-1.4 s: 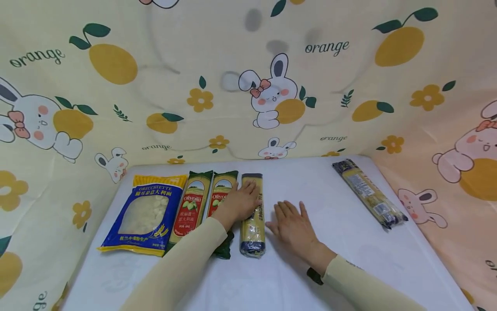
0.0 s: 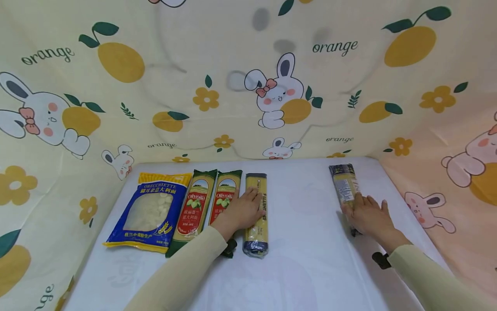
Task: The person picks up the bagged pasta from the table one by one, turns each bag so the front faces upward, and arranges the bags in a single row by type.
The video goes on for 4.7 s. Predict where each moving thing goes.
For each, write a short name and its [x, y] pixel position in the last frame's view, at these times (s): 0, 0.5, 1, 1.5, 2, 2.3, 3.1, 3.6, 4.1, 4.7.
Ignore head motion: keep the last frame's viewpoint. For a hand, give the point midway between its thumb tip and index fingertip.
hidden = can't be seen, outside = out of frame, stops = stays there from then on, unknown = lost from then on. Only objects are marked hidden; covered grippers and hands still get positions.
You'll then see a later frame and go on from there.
yellow spaghetti pack with navy ends: [350, 198] [312, 208] [292, 214] [294, 216] [295, 210] [293, 199] [301, 190] [300, 192] [295, 195] [293, 193]
right hand: [353, 199] [312, 211] [298, 220] [313, 243] [311, 242] [309, 233] [308, 227] [306, 231] [304, 228] [301, 229]

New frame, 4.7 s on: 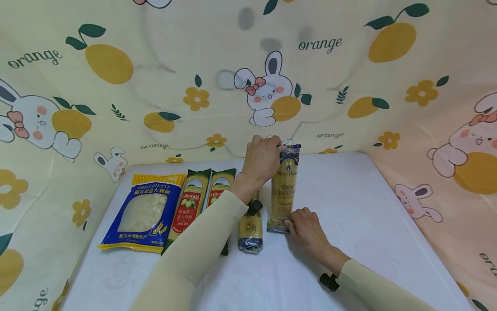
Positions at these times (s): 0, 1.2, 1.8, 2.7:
yellow spaghetti pack with navy ends: [283, 188] [278, 190] [276, 193] [284, 206]
left hand: [286, 147] [276, 149] [267, 151] [273, 161]
right hand: [294, 224] [294, 214] [289, 219] [296, 225]

